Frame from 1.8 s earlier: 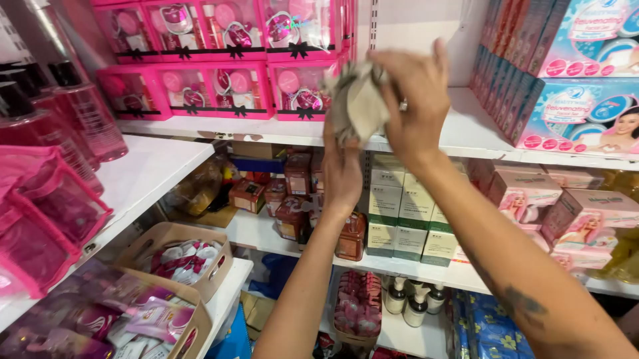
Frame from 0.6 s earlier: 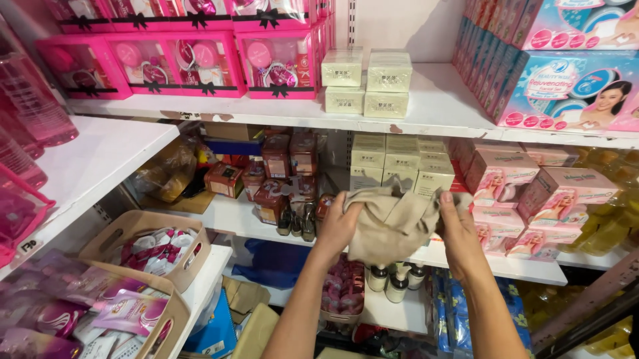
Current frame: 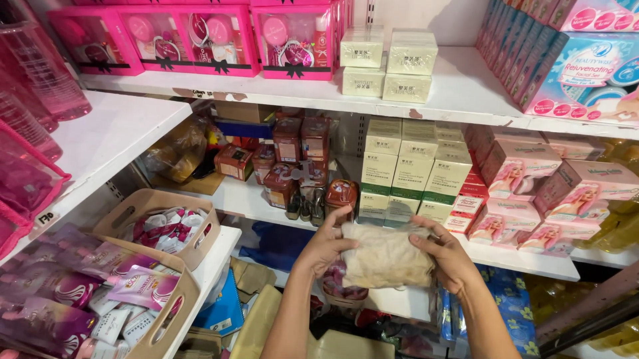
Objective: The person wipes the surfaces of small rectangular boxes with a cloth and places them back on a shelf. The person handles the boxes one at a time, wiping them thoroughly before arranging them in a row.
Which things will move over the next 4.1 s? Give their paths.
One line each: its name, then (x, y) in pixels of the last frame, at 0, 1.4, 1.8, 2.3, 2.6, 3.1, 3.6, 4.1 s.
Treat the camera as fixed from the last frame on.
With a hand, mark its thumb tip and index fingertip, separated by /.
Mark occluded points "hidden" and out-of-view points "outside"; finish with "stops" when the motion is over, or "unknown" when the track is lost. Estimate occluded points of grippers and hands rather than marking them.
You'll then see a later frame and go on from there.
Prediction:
beige cloth: (387, 257) (520, 136) (544, 111) (461, 149) (337, 194) (332, 286) (352, 264) (393, 248)
cream and green box: (412, 52) (436, 51) (433, 38) (350, 157) (332, 217) (347, 240) (365, 232) (357, 280)
left hand: (357, 244)/(350, 208) (455, 59)/(430, 30) (454, 43)/(427, 15) (320, 179)/(348, 171) (316, 225)/(345, 216) (318, 253)/(339, 249) (329, 252)/(355, 244) (334, 260)/(345, 262)
right hand: (414, 239)/(417, 217) (604, 124)/(523, 90) outside/(557, 58) (510, 147)/(463, 117) (328, 227)/(337, 183) (344, 316)/(334, 287) (355, 296)/(344, 265) (397, 269)/(394, 244)

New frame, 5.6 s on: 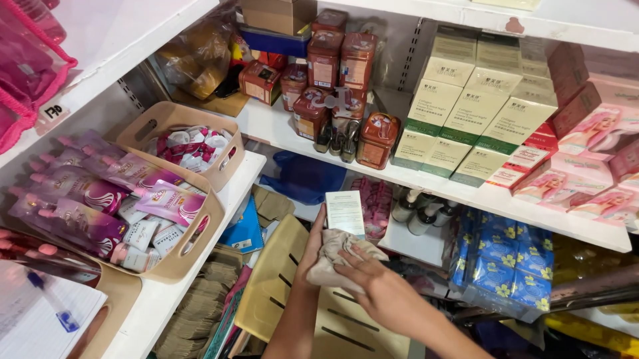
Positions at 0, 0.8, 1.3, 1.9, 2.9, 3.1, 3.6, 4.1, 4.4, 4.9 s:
beige cloth: (339, 259) (347, 233) (366, 201) (339, 255) (345, 259) (378, 216) (342, 223) (361, 198) (352, 200) (379, 233)
cream and green box: (345, 216) (362, 212) (354, 231) (346, 210) (340, 217) (346, 218) (354, 199) (349, 226) (350, 234) (362, 238)
left hand: (324, 204)/(353, 208) (342, 213)/(369, 213) (345, 204)/(373, 205) (325, 204)/(351, 206) (327, 213)/(348, 216) (330, 211)/(343, 209) (333, 212)/(348, 206) (333, 207)/(354, 205) (341, 211)/(361, 211) (353, 218)/(370, 216)
right hand: (356, 292)/(338, 262) (344, 260)/(344, 232) (370, 207)/(368, 184) (355, 283)/(333, 252) (357, 287)/(342, 260) (384, 232)/(374, 205) (347, 258)/(342, 224) (363, 230)/(358, 196) (350, 230)/(348, 199) (386, 263)/(375, 227)

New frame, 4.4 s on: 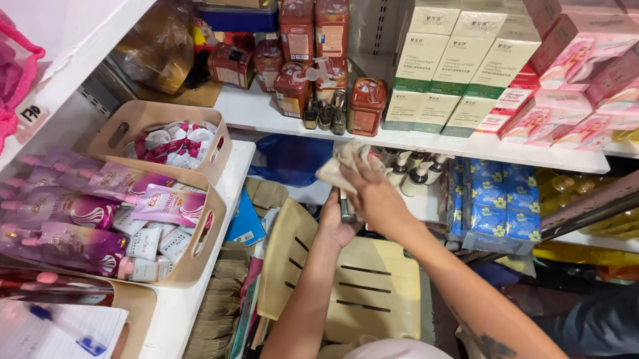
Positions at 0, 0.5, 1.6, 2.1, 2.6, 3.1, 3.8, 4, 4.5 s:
beige cloth: (346, 166) (381, 192) (376, 158) (336, 190) (364, 102) outside outside outside outside
cream and green box: (347, 203) (360, 205) (361, 205) (341, 164) (324, 76) outside outside outside outside
left hand: (336, 181)/(355, 179) (348, 186)/(365, 182) (351, 179)/(374, 178) (323, 158)/(347, 172) (330, 102)/(313, 78) outside outside outside outside
right hand: (350, 196)/(343, 165) (392, 220)/(377, 187) (378, 177)/(371, 152) (350, 218)/(339, 185) (376, 150)/(366, 103) (367, 1)/outside outside outside outside

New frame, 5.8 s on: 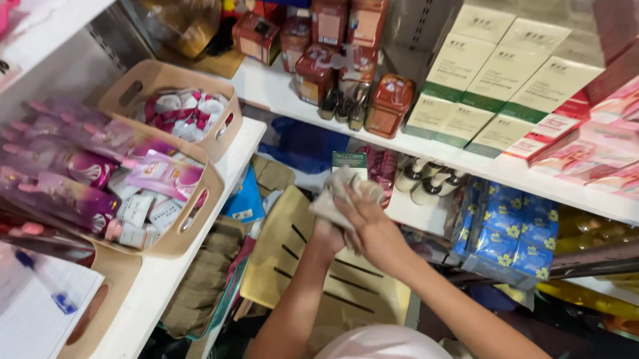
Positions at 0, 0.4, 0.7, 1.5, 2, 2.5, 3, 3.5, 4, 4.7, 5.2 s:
beige cloth: (341, 195) (347, 173) (341, 188) (387, 200) (340, 228) (355, 196) (361, 189) (345, 230) (391, 161) outside outside
cream and green box: (349, 170) (337, 208) (337, 216) (350, 215) (350, 201) (350, 233) (350, 222) (354, 200) (353, 139) outside outside
left hand: (329, 188)/(352, 181) (322, 193)/(346, 193) (328, 197)/(355, 199) (320, 194)/(354, 208) (329, 201)/(358, 201) (343, 201)/(362, 197) (337, 201)/(358, 196) (341, 202)/(355, 193) (338, 153)/(347, 134) outside outside
right hand: (352, 231)/(341, 197) (349, 197)/(343, 170) (343, 219)/(336, 190) (370, 208)/(372, 191) (355, 255)/(341, 220) (347, 221)/(352, 192) (359, 209)/(359, 183) (343, 261)/(340, 228) (391, 197)/(390, 155) outside outside

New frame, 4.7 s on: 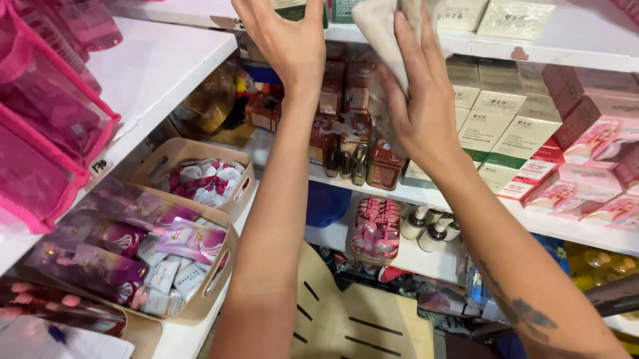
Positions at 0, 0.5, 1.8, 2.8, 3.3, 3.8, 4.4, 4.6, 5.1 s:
beige cloth: (389, 35) outside outside (606, 56) (391, 210) (383, 259) (385, 303) (429, 252) (400, 262)
cream and green box: (292, 8) outside outside stops
cream and green box: (516, 18) (516, 18) outside (513, 60) (384, 253) (375, 284) (387, 258) (390, 273) (390, 265)
left hand: outside outside outside (457, 89)/(471, 41) (371, 236)/(388, 224) (360, 257)/(378, 245) (369, 260)/(392, 255) (371, 264)/(395, 261) (362, 266)/(384, 271)
right hand: (385, 71)/(400, 21) (361, 44)/outside (611, 3)/outside outside/(623, 22) (387, 244)/(384, 211) (393, 290)/(383, 257) (388, 325)/(373, 295) (423, 255)/(424, 232) (409, 289)/(408, 255)

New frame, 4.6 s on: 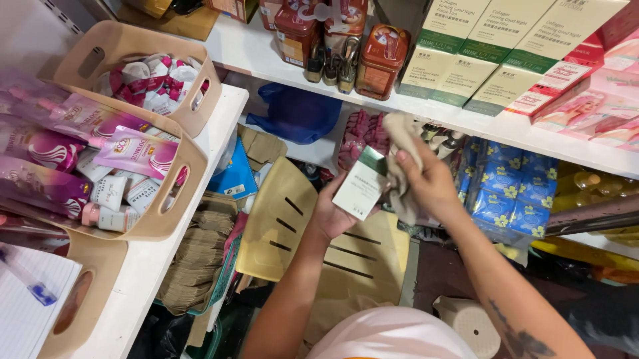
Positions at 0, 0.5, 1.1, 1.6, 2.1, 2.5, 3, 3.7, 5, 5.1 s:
beige cloth: (403, 160) (372, 169) (375, 139) (353, 207) (374, 153) (454, 76) outside outside outside outside
cream and green box: (361, 183) (362, 174) (362, 186) (350, 160) (358, 182) (371, 92) outside outside outside outside
left hand: (342, 173)/(368, 171) (334, 176)/(357, 182) (346, 167)/(370, 160) (330, 171)/(347, 156) (344, 153)/(367, 148) (338, 91)/(359, 65) outside outside outside outside
right hand: (397, 162)/(401, 138) (378, 197)/(380, 162) (362, 159)/(370, 128) (361, 235)/(349, 206) (379, 188)/(367, 153) (448, 106)/(459, 58) outside outside outside outside

